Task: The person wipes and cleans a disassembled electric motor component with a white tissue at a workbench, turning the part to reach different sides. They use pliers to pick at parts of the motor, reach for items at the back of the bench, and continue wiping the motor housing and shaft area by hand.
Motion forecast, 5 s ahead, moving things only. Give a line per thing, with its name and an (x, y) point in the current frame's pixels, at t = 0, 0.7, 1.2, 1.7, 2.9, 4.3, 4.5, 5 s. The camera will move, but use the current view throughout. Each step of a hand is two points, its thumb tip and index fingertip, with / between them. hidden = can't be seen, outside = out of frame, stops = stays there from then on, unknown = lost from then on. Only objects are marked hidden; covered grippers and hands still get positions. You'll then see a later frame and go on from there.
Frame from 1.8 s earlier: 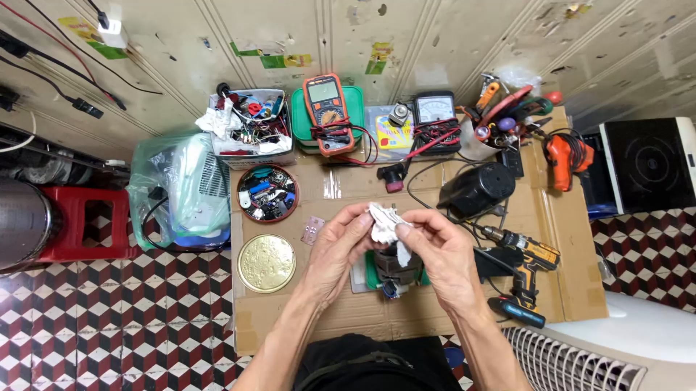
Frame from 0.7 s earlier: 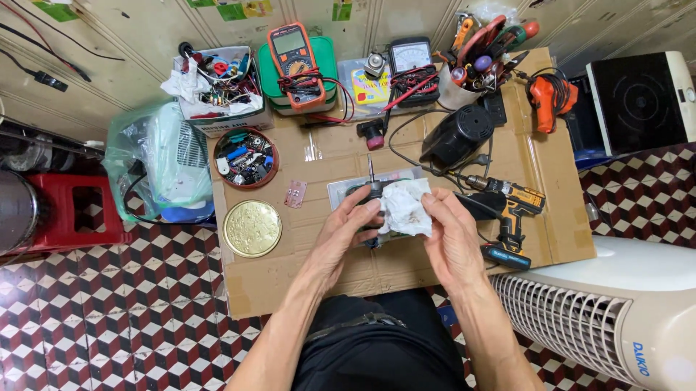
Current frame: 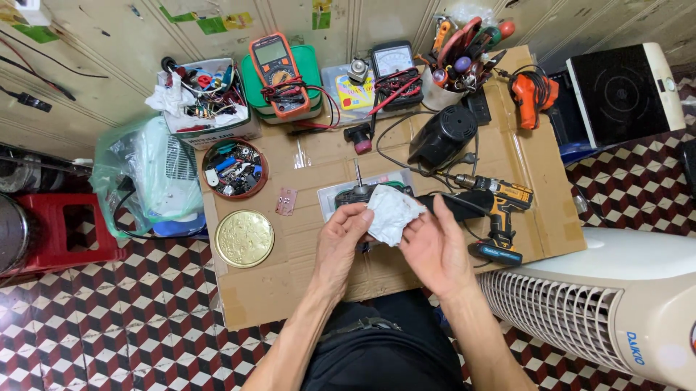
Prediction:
white tissue: (393, 214) (384, 213) (381, 215) (386, 218) (408, 214) (415, 236) (402, 231) (380, 205)
fan motor with black control arm: (362, 200) (362, 200) (362, 200) (362, 200) (362, 200) (362, 200) (362, 200) (376, 196)
left hand: (368, 216)/(372, 210) (366, 217)/(364, 196) (366, 218)/(368, 204) (356, 227)/(370, 225) (365, 214)/(374, 202) (411, 248)/(418, 240) (380, 226)/(376, 205) (366, 209)/(333, 181)
right hand: (436, 198)/(402, 194) (414, 212)/(421, 189) (403, 211)/(392, 203) (421, 207)/(412, 205) (418, 215)/(410, 204) (426, 243)/(413, 233) (410, 232)/(407, 221) (383, 210)/(385, 205)

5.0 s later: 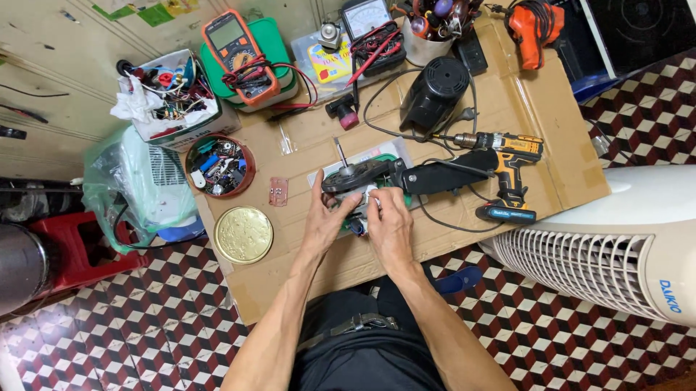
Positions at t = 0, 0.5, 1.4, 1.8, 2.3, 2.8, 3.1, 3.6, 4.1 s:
white tissue: (369, 194) (377, 193) (408, 219) (389, 210) (356, 207) (344, 202) (347, 201) (347, 196) (345, 202)
fan motor with black control arm: (360, 189) (361, 187) (359, 184) (357, 191) (333, 195) (328, 195) stops
left hand: (357, 200)/(321, 172) (356, 198)/(320, 170) (346, 188)/(326, 170) (329, 193)/(344, 198) (304, 194)/(331, 207) (305, 191)/(333, 197) (308, 191)/(335, 194) (305, 192)/(333, 194) (305, 191)/(329, 193)
right hand: (373, 200)/(375, 194) (380, 188)/(380, 188) (415, 214)/(414, 209) (394, 203)/(389, 195) (362, 204)/(360, 196) (337, 202)/(342, 196) (341, 197)/(348, 193) (356, 187)/(361, 187) (341, 193)/(361, 189)

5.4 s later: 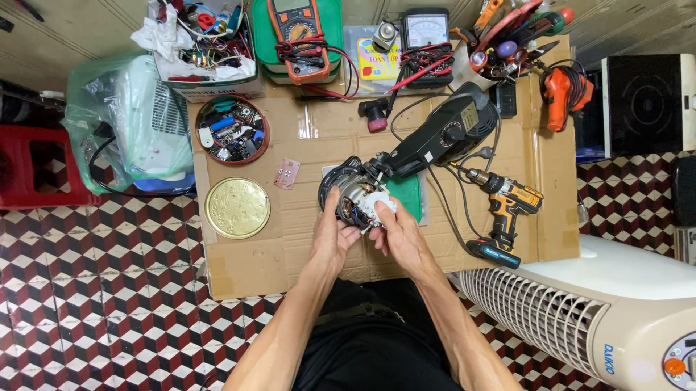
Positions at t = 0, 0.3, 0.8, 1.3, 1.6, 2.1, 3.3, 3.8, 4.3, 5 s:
white tissue: (380, 206) (381, 206) (372, 211) (376, 204) (398, 194) (383, 203) (357, 205) (378, 214) (380, 208) (372, 203)
fan motor with black control arm: (358, 193) (356, 195) (356, 196) (365, 195) (368, 193) (365, 203) (358, 203) (370, 202) stops
left hand: (331, 189)/(343, 196) (334, 190)/(349, 198) (332, 191)/(351, 199) (380, 229)/(363, 175) (375, 215)/(359, 171) (376, 225)/(349, 183) (374, 230)/(346, 183) (381, 224)/(354, 186) (382, 224)/(352, 183) (377, 222)/(351, 184)
right hand: (379, 202)/(372, 204) (381, 204)/(402, 179) (388, 219)/(372, 202) (387, 202)/(380, 193) (404, 189)/(399, 185) (391, 207)/(388, 195) (365, 204)/(370, 199) (376, 208)/(383, 205) (381, 216)/(387, 203) (372, 210)/(377, 207)

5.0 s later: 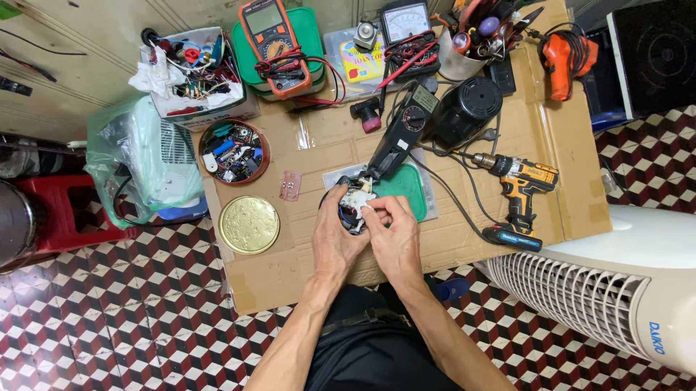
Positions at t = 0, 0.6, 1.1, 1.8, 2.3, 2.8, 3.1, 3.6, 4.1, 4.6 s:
white tissue: (363, 203) (365, 195) (366, 202) (359, 203) (363, 199) (362, 200) (361, 190) (375, 185) (367, 177) (355, 203)
right hand: (363, 210)/(369, 207) (367, 195)/(371, 194) (369, 213)/(371, 206) (369, 202)/(368, 193) (367, 198)/(373, 196) (374, 203)/(374, 199) (366, 196)/(370, 195) (376, 187)/(376, 189) (372, 183)/(372, 183) (364, 197)/(358, 195)

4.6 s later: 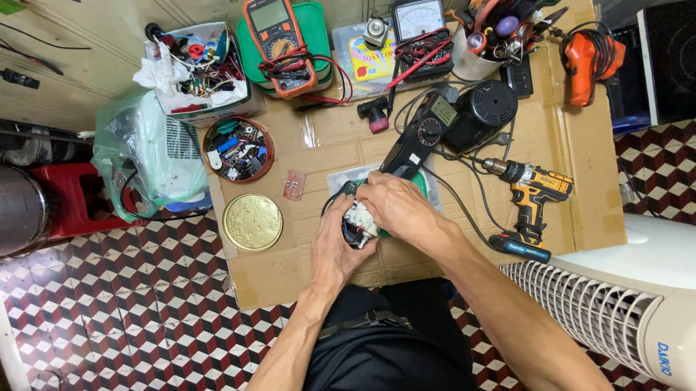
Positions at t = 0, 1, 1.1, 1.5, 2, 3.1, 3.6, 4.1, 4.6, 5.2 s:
white tissue: (358, 209) (372, 218) (373, 215) (378, 217) (382, 208) (395, 211) (376, 220) (374, 220) (371, 223) (372, 225)
right hand: (367, 203)/(362, 200) (384, 222)/(381, 212) (385, 222)/(382, 212) (386, 231)/(385, 217) (394, 234)/(385, 211) (404, 220)/(400, 213) (379, 223)/(377, 213) (374, 220)/(376, 221) (369, 221)/(373, 222) (372, 223)/(378, 224)

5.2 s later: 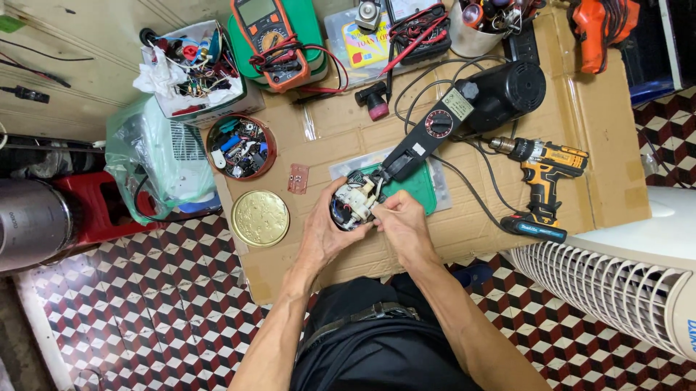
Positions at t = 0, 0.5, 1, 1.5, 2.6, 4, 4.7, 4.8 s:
white tissue: (373, 210) (366, 214) (365, 211) (360, 209) (366, 214) (375, 195) (356, 188) (355, 188)
right hand: (373, 207)/(380, 208) (372, 215)/(370, 207) (368, 209)/(370, 211) (369, 211)/(367, 210) (370, 221)/(362, 203) (379, 200)/(381, 195) (362, 187)/(363, 181) (363, 188)/(362, 181)

